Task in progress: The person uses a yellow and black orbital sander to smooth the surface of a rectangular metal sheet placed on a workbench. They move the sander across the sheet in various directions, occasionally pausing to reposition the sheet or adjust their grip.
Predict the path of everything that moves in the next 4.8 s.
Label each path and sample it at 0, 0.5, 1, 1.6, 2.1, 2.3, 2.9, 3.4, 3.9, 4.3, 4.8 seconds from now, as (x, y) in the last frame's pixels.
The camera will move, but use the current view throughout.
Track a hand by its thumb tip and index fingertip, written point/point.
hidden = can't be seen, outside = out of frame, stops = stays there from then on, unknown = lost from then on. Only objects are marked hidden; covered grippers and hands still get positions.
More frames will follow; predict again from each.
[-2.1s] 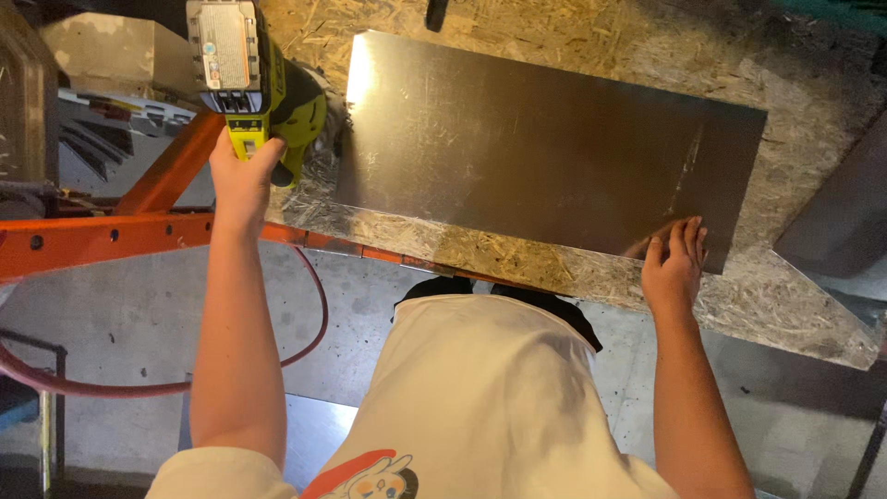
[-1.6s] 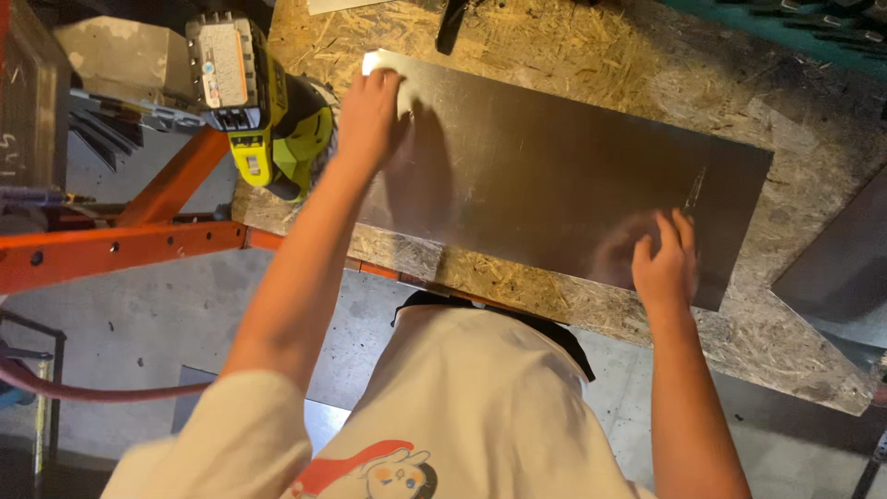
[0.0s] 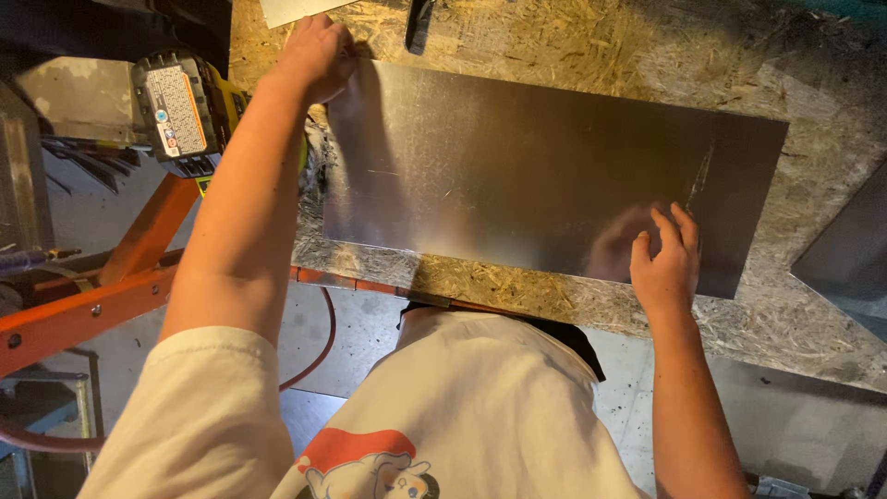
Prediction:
yellow and black orbital sander: (194, 122) (194, 122) (194, 122) (194, 122) (194, 122) (194, 122) (194, 122) (194, 122) (194, 122) (223, 154) (218, 168)
rectangular metal sheet: (549, 176) (540, 173) (542, 192) (582, 238) (592, 233) (605, 242) (640, 199) (587, 197) (575, 191) (566, 179) (571, 181)
left hand: (357, 60)/(352, 50) (342, 79)/(338, 70) (295, 102)/(261, 98) (274, 199)/(246, 232) (315, 214)/(307, 228) (385, 240)/(391, 238) (443, 213)/(459, 203) (437, 246)/(450, 235) (419, 265)/(440, 241) (237, 197)/(192, 202) (241, 209)/(222, 214)
right hand: (646, 235)/(654, 212) (660, 191)/(675, 161) (643, 138)/(638, 111) (840, 313)/(799, 304) (737, 265)/(712, 281) (718, 291)/(690, 296) (716, 241)/(706, 265) (632, 285)/(624, 275) (614, 296)/(605, 283) (697, 253)/(723, 231) (686, 250)/(723, 230)

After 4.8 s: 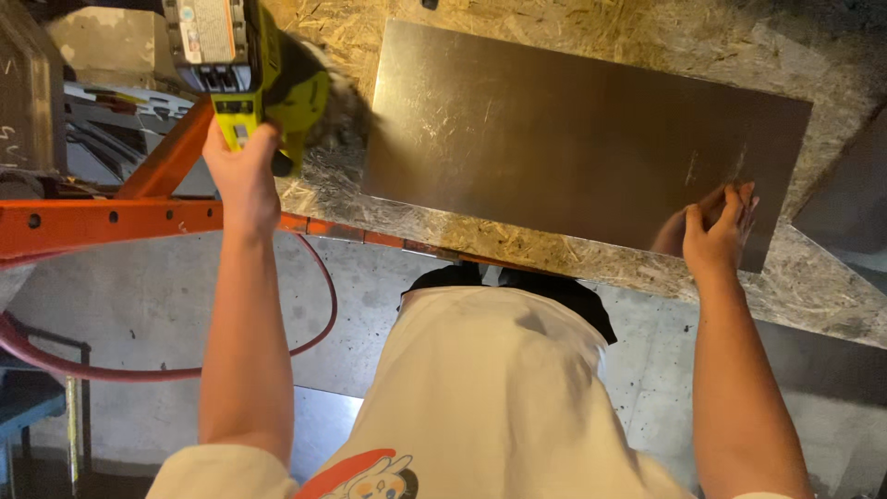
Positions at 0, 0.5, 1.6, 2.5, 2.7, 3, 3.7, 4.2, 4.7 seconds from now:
yellow and black orbital sander: (255, 80) (393, 122) (411, 136) (403, 132) (405, 138) (418, 131) (414, 61) (445, 41) (476, 33)
left hand: (271, 131)/(253, 133) (398, 185)/(385, 182) (390, 204)/(399, 181) (414, 195)/(398, 190) (414, 199)/(398, 193) (421, 194)/(410, 190) (416, 126)/(400, 113) (444, 96)/(432, 84) (475, 86)/(459, 76)
right hand: (696, 204)/(731, 186) (696, 207)/(727, 186) (695, 207)/(727, 185) (696, 207)/(726, 186) (694, 209)/(725, 185) (696, 206)/(729, 183) (696, 206)/(727, 187) (698, 208)/(729, 186) (677, 211)/(731, 183)

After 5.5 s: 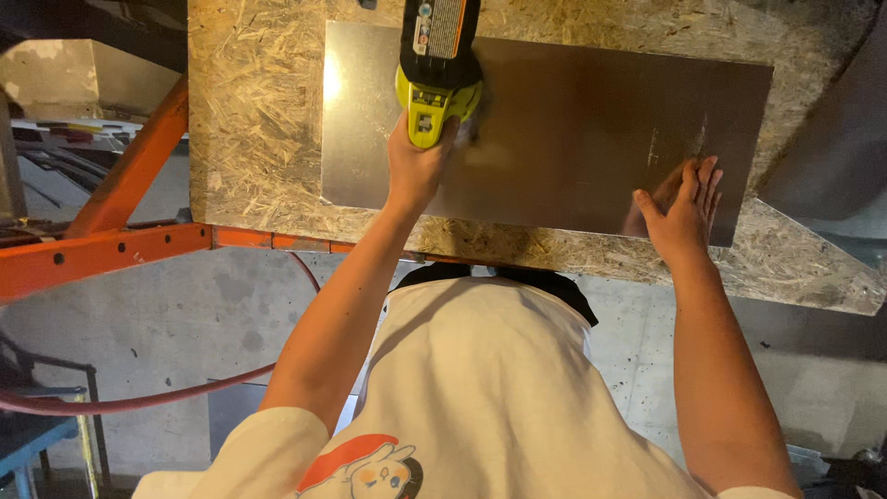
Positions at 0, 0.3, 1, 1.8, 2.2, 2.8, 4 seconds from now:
yellow and black orbital sander: (438, 67) (431, 87) (429, 139) (459, 168) (484, 160) (489, 86) (542, 65)
left hand: (461, 119)/(443, 113) (455, 148)/(436, 143) (444, 206)/(431, 197) (474, 233)/(461, 227) (495, 234)/(481, 220) (508, 158)/(487, 152) (557, 124)/(536, 110)
right hand: (638, 190)/(693, 160) (636, 190)/(690, 160) (662, 197)/(682, 165) (660, 195)/(685, 160) stops

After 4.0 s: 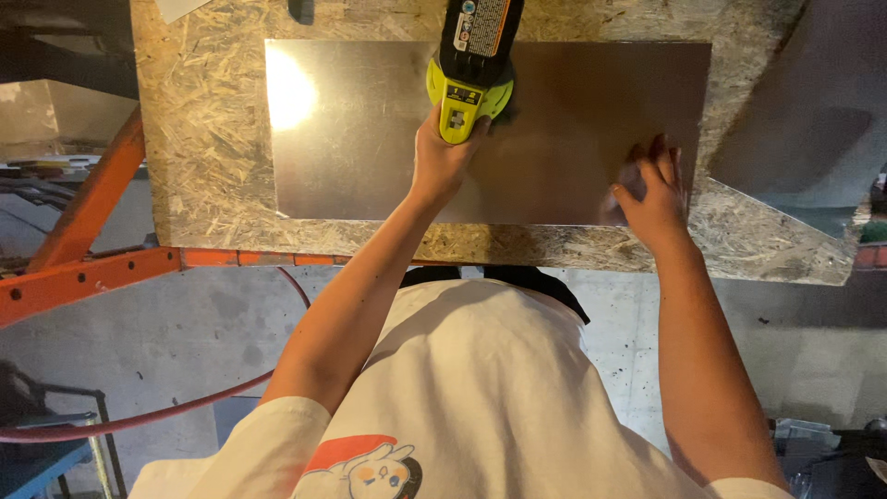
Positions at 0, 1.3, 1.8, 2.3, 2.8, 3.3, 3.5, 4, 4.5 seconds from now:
yellow and black orbital sander: (471, 64) (480, 128) (469, 153) (501, 175) (511, 150) (523, 113) (522, 98) (527, 64) (568, 62)
left hand: (493, 121)/(473, 108) (499, 192)/(479, 180) (486, 220)/(471, 207) (516, 236)/(500, 224) (526, 223)/(506, 208) (541, 183)/(521, 168) (539, 169)/(520, 154) (544, 136)/(523, 117) (576, 129)/(556, 109)
right hand: (609, 183)/(632, 149) (649, 190)/(657, 167) (647, 198)/(654, 168) (645, 188)/(665, 154) (640, 193)/(645, 166) (637, 197)/(645, 169) (642, 199)/(643, 175) stops

